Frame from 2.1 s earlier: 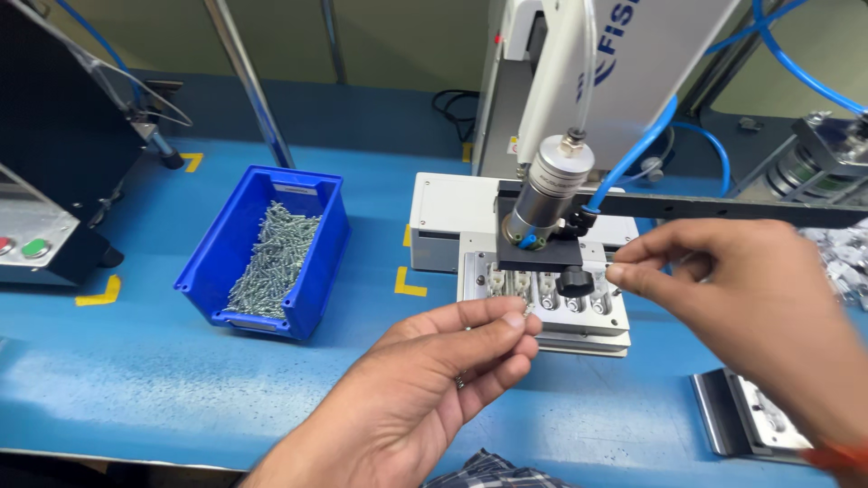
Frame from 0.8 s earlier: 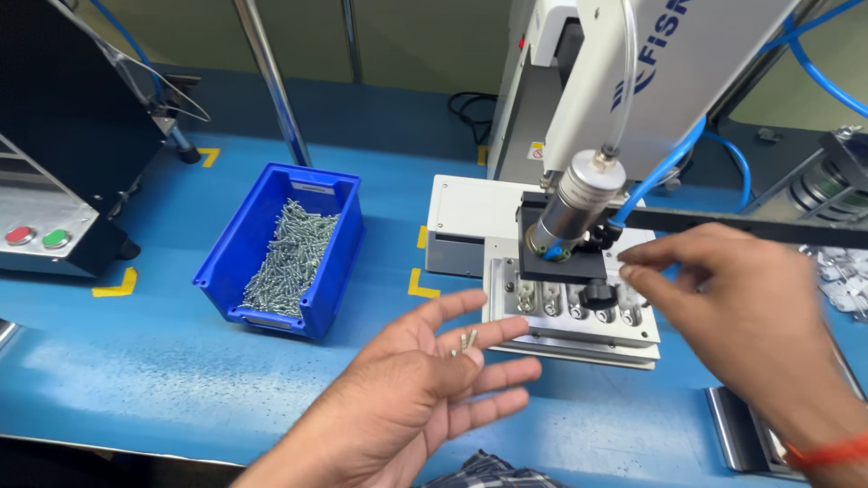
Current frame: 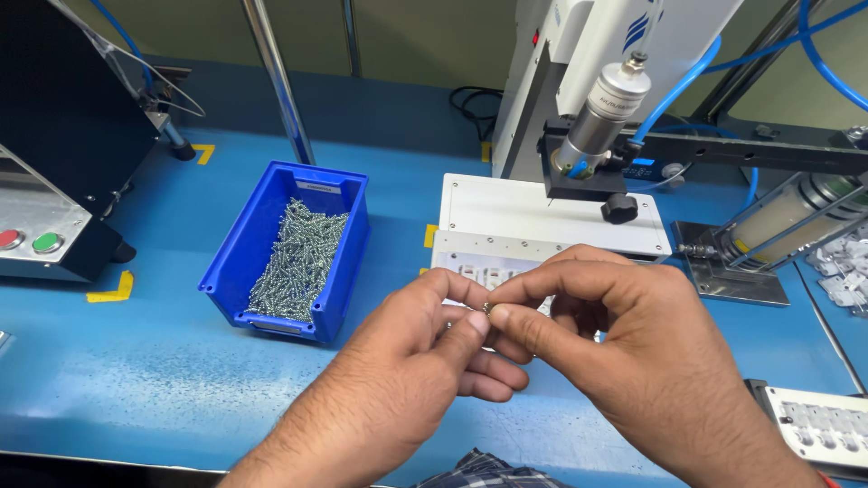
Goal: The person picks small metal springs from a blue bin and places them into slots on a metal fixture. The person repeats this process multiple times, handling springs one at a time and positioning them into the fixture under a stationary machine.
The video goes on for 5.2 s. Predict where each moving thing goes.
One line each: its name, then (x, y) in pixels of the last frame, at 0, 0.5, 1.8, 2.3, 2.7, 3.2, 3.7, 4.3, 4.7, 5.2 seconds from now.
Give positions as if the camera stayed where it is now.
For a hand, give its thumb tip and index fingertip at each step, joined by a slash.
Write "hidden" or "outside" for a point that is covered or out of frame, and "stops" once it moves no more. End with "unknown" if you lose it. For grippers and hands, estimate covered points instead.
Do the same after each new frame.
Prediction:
metal fixture plate with inserts: (522, 282) (522, 282) (522, 282) (472, 289) (318, 227) (243, 247) (283, 246) stops
metal fixture plate with inserts: (822, 427) (822, 427) (822, 427) (822, 427) (822, 427) (822, 427) (822, 427) (554, 301) (497, 286) (491, 289)
handful of small metal springs: (484, 310) (414, 285) hidden hidden hidden hidden hidden hidden hidden hidden
left hand: (484, 308)/(501, 312) (412, 283)/(437, 289) (360, 309)/(368, 339) (330, 335)/(354, 347) (287, 369)/(313, 377) (271, 389)/(299, 392) (410, 331)/(425, 345) (428, 353)/(437, 317) (424, 386)/(443, 293) (351, 430)/(372, 342)
right hand: (508, 326)/(507, 310) (496, 262)/(499, 249) (444, 276)/(442, 260) (472, 338)/(462, 247) (332, 271)/(349, 193) (232, 296)/(224, 193) (736, 410)/(766, 371) (564, 361)/(559, 269) (481, 346)/(482, 249) (625, 159)/(624, 138)

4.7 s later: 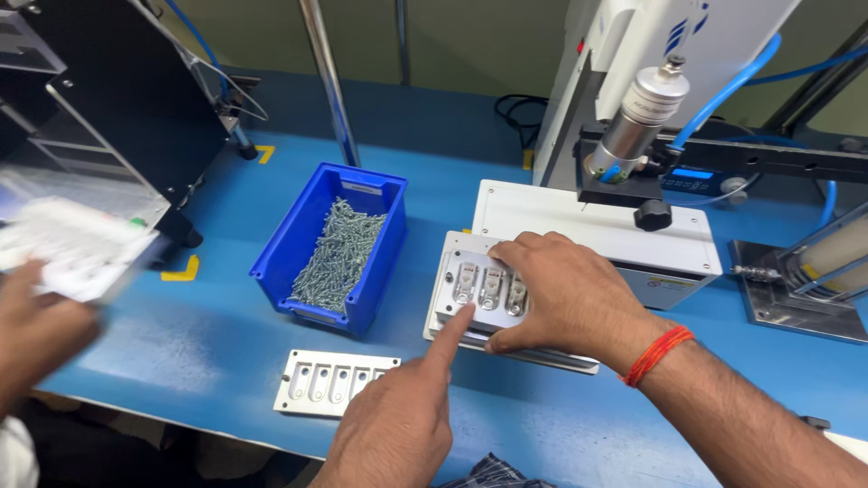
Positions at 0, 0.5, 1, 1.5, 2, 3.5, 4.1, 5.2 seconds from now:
empty slotted metal fixture plate: (336, 384) (336, 384) (341, 392) (528, 405) (815, 346) (829, 354) stops
handful of small metal springs: hidden hidden hidden hidden hidden (312, 263) (319, 255) (351, 254)
left hand: (435, 389)/(458, 299) (367, 427)/(392, 344) (308, 395)/(271, 369) (466, 424)/(463, 394) (321, 375)/(325, 369) (302, 246)/(322, 242) (315, 239)/(329, 234) (347, 237)/(373, 236)
right hand: (495, 354)/(502, 257) (662, 168)/(662, 146) (726, 247)/(725, 240) (551, 451)/(517, 400) (802, 397)/(779, 349) (577, 471)/(612, 414) (577, 472)/(612, 416) (641, 423)/(641, 415)

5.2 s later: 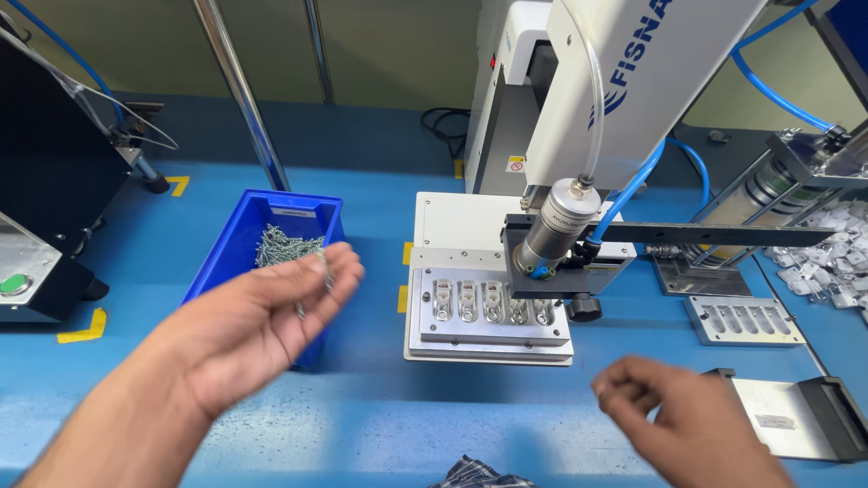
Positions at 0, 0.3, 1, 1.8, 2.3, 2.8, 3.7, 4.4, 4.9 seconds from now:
handful of small metal springs: (320, 278) (442, 339) (498, 356) (595, 349) (564, 313) (560, 323) (509, 330) (506, 319) (494, 308)
left hand: (315, 261)/(339, 256) (444, 331)/(472, 331) (508, 351)/(532, 343) (612, 325)/(624, 323) (566, 306)/(577, 301) (557, 326)/(571, 320) (516, 329)/(526, 325) (512, 337)/(514, 323) (492, 314)/(503, 315)
right hand: (606, 401)/(604, 393) (530, 328)/(509, 288) (522, 353)/(522, 335) (651, 305)/(611, 309) (660, 288)/(648, 310) (625, 287)/(628, 279) (619, 288)/(627, 275) (561, 305)/(564, 300) (618, 275)/(609, 266)

